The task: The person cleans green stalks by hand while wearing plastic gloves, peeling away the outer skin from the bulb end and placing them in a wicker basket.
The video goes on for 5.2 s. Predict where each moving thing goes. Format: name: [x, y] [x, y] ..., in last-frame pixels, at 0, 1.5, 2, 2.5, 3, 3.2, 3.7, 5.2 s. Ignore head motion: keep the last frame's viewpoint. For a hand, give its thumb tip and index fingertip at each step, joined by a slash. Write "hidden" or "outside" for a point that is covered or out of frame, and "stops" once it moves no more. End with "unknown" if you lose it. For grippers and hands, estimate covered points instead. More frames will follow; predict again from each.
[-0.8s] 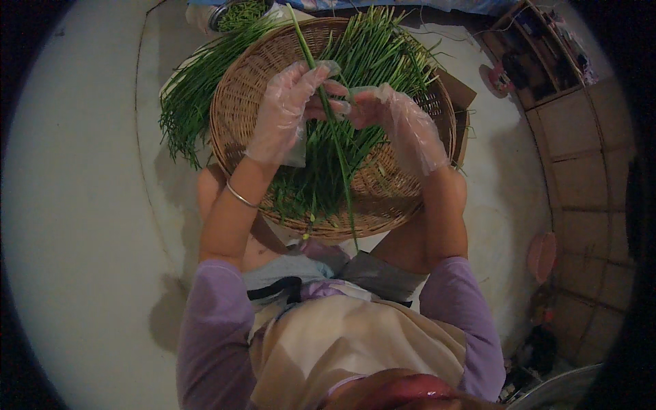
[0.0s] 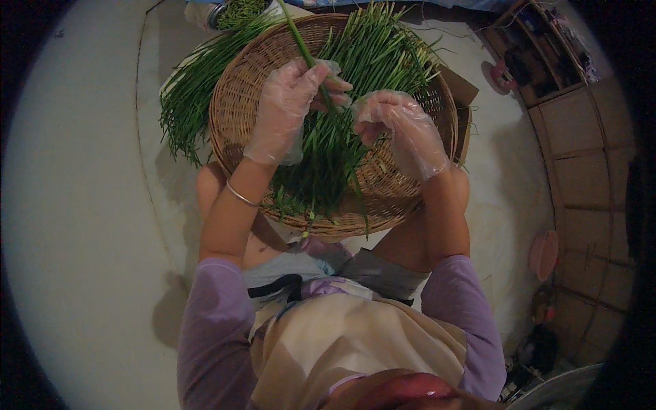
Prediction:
long green stalk: [325, 94] [316, 89] [327, 78] [323, 77] [315, 72] [310, 71] [312, 73] [298, 68]
left hand: [324, 67]/[333, 69] [288, 54]/[304, 48] [340, 84]/[354, 87] [330, 75]/[346, 77] [313, 63]/[328, 62] [312, 62]/[327, 62] [312, 62]/[328, 61] [293, 56]/[309, 53]
right hand: [377, 104]/[366, 115] [357, 131]/[346, 129] [361, 120]/[344, 108] [356, 125]/[343, 116] [488, 93]/[487, 87] [453, 97]/[441, 84] [406, 117]/[397, 107] [421, 122]/[414, 117]

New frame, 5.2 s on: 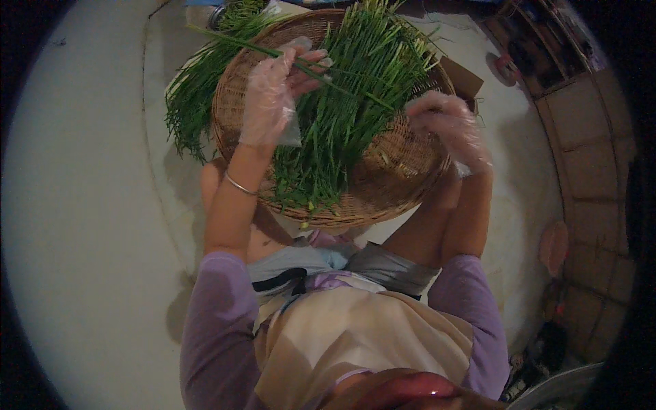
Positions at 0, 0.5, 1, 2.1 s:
long green stalk: [294, 63] [250, 54] hidden hidden
left hand: [288, 50]/[306, 47] [250, 43]/[270, 42] [222, 36]/[217, 32] [392, 29]/[385, 23]
right hand: [422, 112]/[414, 107] [480, 83]/[498, 75] [469, 83]/[481, 75] [475, 83]/[476, 76]

